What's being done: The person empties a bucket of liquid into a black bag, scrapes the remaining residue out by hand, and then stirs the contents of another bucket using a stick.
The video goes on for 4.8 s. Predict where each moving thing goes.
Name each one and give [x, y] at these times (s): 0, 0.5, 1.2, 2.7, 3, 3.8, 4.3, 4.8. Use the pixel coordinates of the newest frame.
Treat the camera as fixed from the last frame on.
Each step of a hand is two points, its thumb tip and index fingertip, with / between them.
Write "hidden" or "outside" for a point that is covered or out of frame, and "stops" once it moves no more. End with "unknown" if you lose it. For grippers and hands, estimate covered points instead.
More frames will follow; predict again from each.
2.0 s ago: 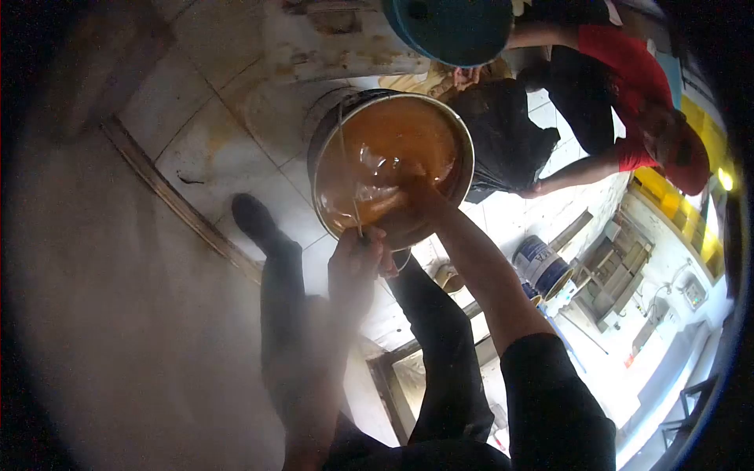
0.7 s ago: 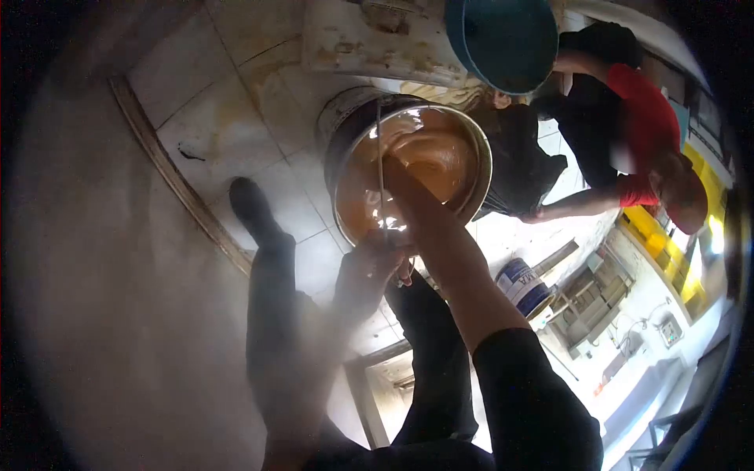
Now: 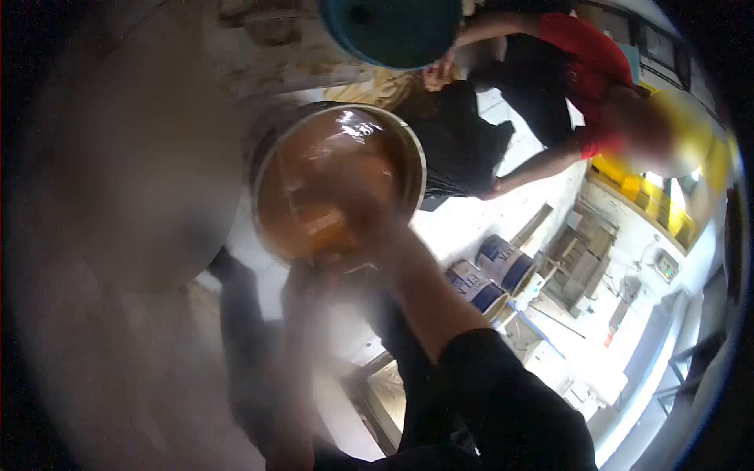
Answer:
navy and white bucket with wire handle: [338, 185] [341, 188] [337, 188] [329, 192] [328, 186] [322, 189] [324, 196] [340, 214]
left hand: [329, 271]/[329, 263] [311, 275]/[310, 262] [334, 268]/[335, 256] [315, 268]/[319, 255] [316, 264]/[320, 249] [311, 262]/[318, 252] [300, 269]/[305, 256] [290, 279]/[296, 269]

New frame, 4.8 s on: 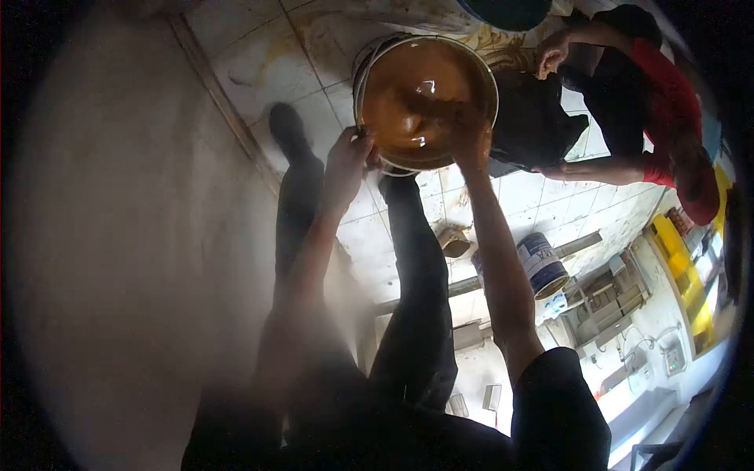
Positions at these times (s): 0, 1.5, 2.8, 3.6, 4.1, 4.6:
navy and white bucket with wire handle: [425, 102] [450, 114] [453, 113] [453, 111] [458, 112] [454, 106]
left hand: [369, 134]/[374, 134] [392, 132]/[383, 129] [402, 130]/[391, 126] [401, 129]/[390, 126] [408, 131]/[397, 128] [410, 133]/[403, 131]
right hand: [445, 113]/[447, 107] [461, 111]/[461, 105] [544, 136]/[542, 129] [547, 130]/[544, 120] [562, 146]/[561, 141] [485, 98]/[480, 90]

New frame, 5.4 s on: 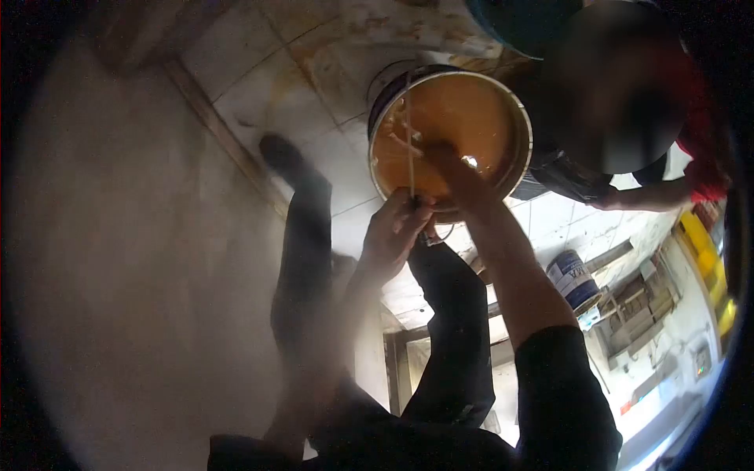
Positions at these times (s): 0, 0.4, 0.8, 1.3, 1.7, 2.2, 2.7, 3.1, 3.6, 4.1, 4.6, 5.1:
navy and white bucket with wire handle: [448, 144] [432, 128] [441, 136] [433, 136] [429, 141] [430, 150] [438, 152] [413, 145] [420, 146] [419, 137] [441, 152] [465, 188]
left hand: [429, 208]/[430, 206] [437, 207]/[439, 202] [442, 208]/[441, 201] [438, 211]/[439, 206] [430, 211]/[433, 204] [425, 212]/[429, 207] [427, 216]/[430, 209] [426, 214]/[432, 208] [430, 212]/[436, 208] [440, 211]/[445, 210] [428, 210]/[431, 212] [409, 227]/[406, 213]

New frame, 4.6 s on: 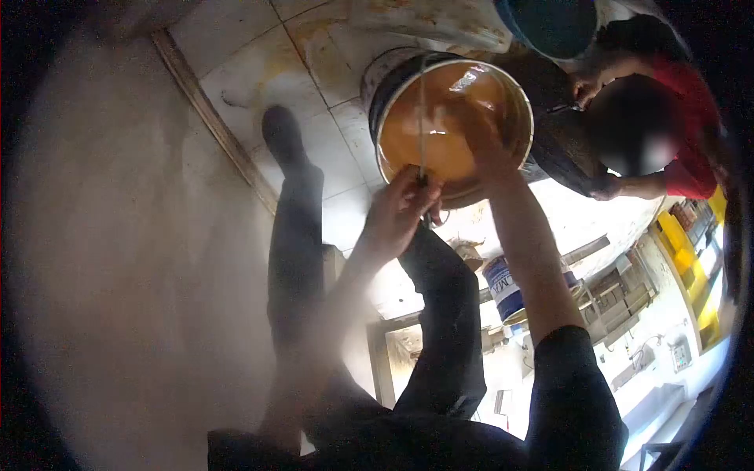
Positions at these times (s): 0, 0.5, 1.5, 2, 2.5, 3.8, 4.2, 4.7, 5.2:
navy and white bucket with wire handle: [451, 130] [474, 166] [466, 160] [453, 161] [463, 163] [434, 163] [472, 159] [489, 187] [533, 241]
left hand: [437, 187]/[436, 190] [416, 203]/[410, 190] [440, 183]/[433, 166] [439, 194]/[446, 180] [353, 170]/[352, 163] [354, 115]/[356, 113] [377, 112]/[377, 110] [386, 144]/[388, 138] [392, 218]/[411, 221]

